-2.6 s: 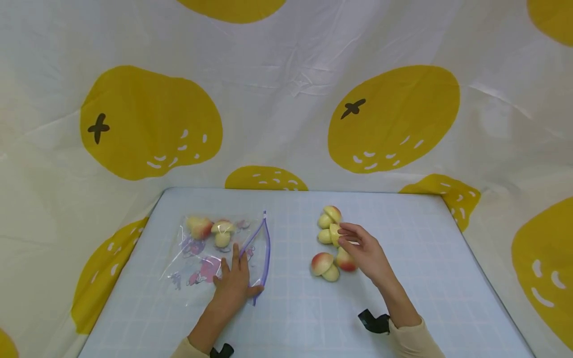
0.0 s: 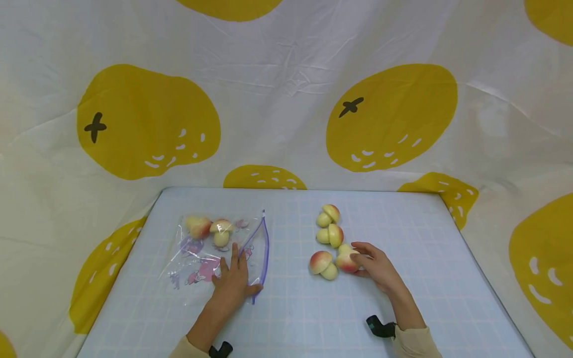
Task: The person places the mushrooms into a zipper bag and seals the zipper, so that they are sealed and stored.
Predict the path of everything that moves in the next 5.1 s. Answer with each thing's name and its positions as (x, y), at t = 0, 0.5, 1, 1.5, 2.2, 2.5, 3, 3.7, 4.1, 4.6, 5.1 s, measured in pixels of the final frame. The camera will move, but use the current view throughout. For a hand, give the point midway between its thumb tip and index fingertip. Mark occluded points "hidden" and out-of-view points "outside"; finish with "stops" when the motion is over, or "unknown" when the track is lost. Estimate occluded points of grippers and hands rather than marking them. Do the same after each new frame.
yellow toy mushroom with red-tipped cap: (347, 259) (350, 254) (347, 245) (327, 233) (285, 233) (273, 239) (261, 246) (256, 242) (250, 239) (237, 229) (231, 227)
right hand: (352, 252) (356, 248) (353, 239) (332, 228) (286, 228) (274, 235) (262, 241) (258, 238) (257, 238) (248, 241) (244, 241)

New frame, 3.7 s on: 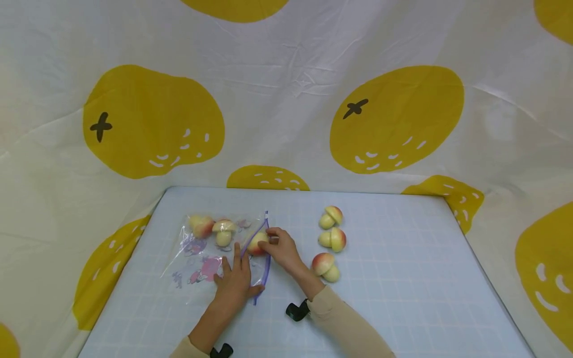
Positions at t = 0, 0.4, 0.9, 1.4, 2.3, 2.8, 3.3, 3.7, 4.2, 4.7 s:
yellow toy mushroom with red-tipped cap: (258, 243) (252, 239) (239, 229) (233, 227) stops
right hand: (260, 238) (259, 239) (251, 241) (247, 241) (268, 242) (287, 238) (309, 233) (325, 230) (343, 220) (344, 224)

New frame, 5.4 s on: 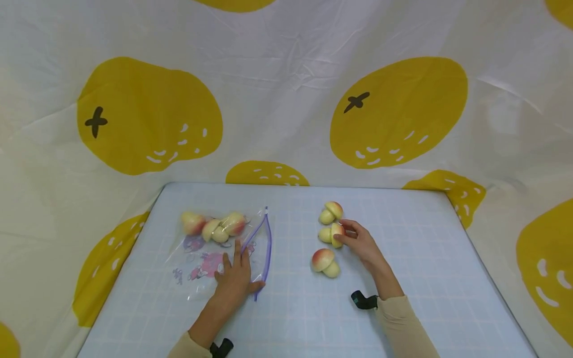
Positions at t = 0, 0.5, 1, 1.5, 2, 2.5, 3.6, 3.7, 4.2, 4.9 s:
yellow toy mushroom with red-tipped cap: (332, 235) (332, 235) (332, 235) (330, 232) (315, 228) (294, 230) (265, 238) (264, 239) (261, 239) (248, 235)
right hand: (337, 230) (337, 232) (337, 232) (336, 229) (320, 225) (298, 226) (265, 235) (264, 236) (259, 237) (252, 236)

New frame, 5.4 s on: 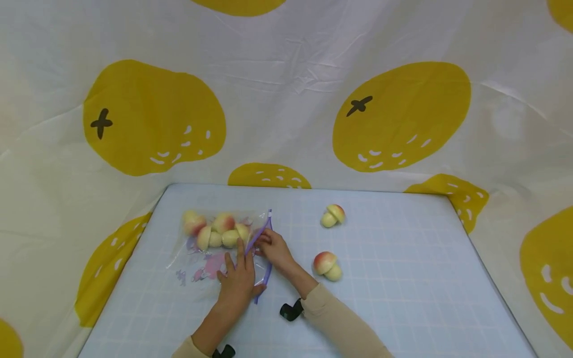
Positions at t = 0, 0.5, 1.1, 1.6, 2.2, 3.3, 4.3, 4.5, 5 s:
right hand: (254, 240) (252, 243) (268, 243) (284, 240) (307, 231) (344, 198) (337, 208) stops

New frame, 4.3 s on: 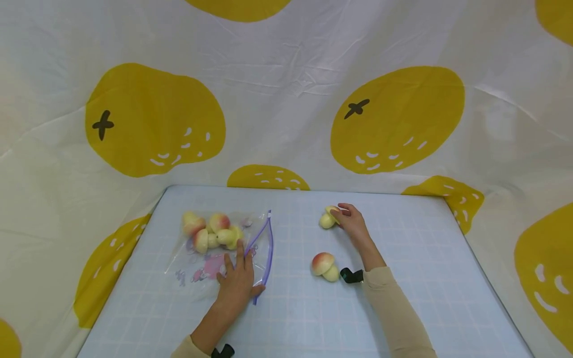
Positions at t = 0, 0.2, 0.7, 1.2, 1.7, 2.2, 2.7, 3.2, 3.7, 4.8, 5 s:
yellow toy mushroom with red-tipped cap: (330, 217) (330, 217) (331, 217) (332, 215) (325, 214) (308, 221) (285, 227) (268, 241) (265, 242) (250, 237) (245, 237)
right hand: (335, 209) (335, 209) (336, 210) (337, 208) (330, 208) (311, 215) (286, 222) (269, 234) (264, 235) (258, 240) (255, 242)

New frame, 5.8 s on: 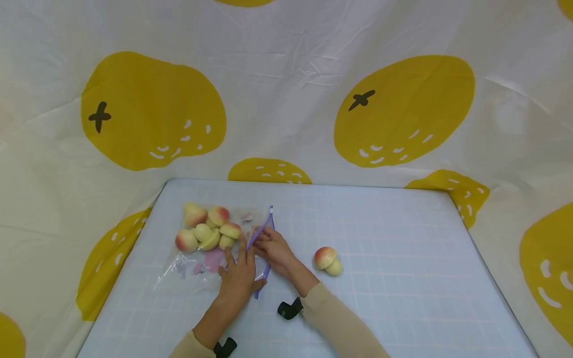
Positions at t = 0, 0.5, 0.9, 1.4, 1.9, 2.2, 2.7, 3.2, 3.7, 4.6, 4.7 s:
right hand: (252, 238) (268, 234) (282, 229) (298, 228) (321, 231) (327, 239) (328, 248) (326, 253) (327, 255) (321, 247) (319, 246)

